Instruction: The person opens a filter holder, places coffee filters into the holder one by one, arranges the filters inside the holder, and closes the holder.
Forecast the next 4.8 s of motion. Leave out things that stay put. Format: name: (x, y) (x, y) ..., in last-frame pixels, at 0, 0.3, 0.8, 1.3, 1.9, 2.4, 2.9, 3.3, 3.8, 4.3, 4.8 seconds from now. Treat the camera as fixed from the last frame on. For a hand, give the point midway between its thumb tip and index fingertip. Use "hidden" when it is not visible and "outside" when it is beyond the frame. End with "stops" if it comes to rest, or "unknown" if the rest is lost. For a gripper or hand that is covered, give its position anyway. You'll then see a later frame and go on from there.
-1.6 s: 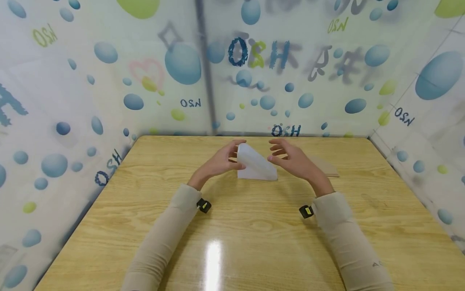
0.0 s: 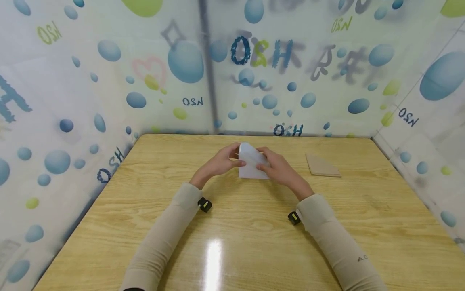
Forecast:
right hand: (252, 157) (253, 157) (253, 157) (257, 153) (261, 151) (268, 148) (271, 147) (275, 145) (279, 144) (285, 141) (290, 142)

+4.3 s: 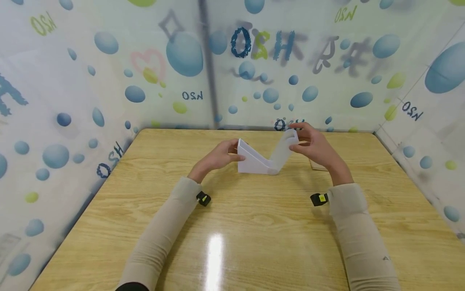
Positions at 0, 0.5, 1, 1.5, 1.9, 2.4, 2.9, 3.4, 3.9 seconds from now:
brown paper coffee filter: (318, 164) (318, 164) (318, 164) (318, 164) (318, 164) (318, 164) (318, 164) (329, 167) (327, 166)
right hand: (286, 136) (291, 137) (294, 139) (297, 143) (299, 145) (306, 146) (328, 151) (332, 162) (329, 163)

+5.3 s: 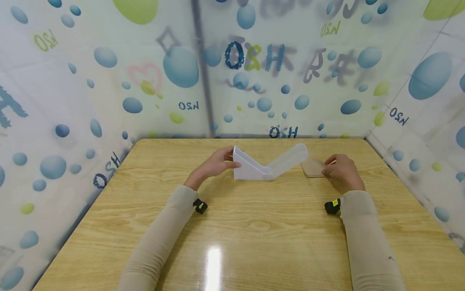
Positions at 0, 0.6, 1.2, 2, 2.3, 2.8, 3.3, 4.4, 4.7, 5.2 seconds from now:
brown paper coffee filter: (315, 167) (315, 165) (318, 160) (318, 144) (318, 137) (319, 131) (318, 127) (316, 124) stops
right hand: (321, 168) (323, 166) (327, 161) (327, 145) (327, 139) (329, 134) (328, 131) (325, 129) stops

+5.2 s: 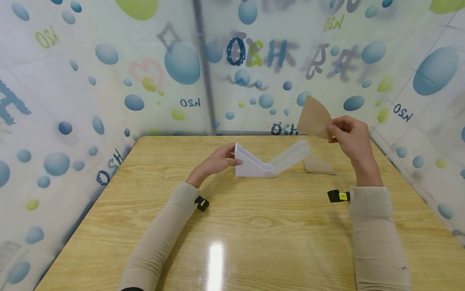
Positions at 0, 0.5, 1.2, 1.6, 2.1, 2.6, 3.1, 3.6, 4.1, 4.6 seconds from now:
brown paper coffee filter: (315, 120) (311, 119) (305, 120) (302, 121) (299, 123) (293, 126) (292, 127) (289, 127) (286, 129) (285, 129)
right hand: (324, 125) (321, 125) (315, 127) (313, 127) (309, 129) (304, 131) (302, 132) (299, 132) (296, 134) (295, 134)

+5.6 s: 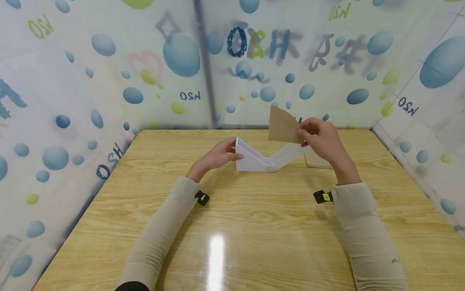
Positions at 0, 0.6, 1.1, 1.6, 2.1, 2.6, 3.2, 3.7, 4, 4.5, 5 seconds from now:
brown paper coffee filter: (284, 127) (281, 128) (278, 130) (274, 132) (269, 135) (266, 138) (262, 141) (261, 142) (261, 141) (261, 140) (258, 146)
right hand: (294, 131) (291, 132) (288, 133) (284, 135) (279, 138) (276, 140) (272, 143) (270, 143) (271, 143) (271, 143) (266, 147)

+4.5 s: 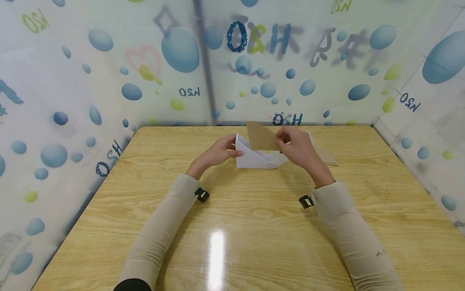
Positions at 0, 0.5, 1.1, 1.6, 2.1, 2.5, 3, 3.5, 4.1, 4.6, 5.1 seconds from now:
brown paper coffee filter: (262, 137) (258, 143) (254, 147) (252, 147) (252, 147) (251, 148) stops
right hand: (272, 140) (267, 144) (262, 149) (260, 150) (262, 147) (260, 150) (261, 152) (258, 156) (256, 158) stops

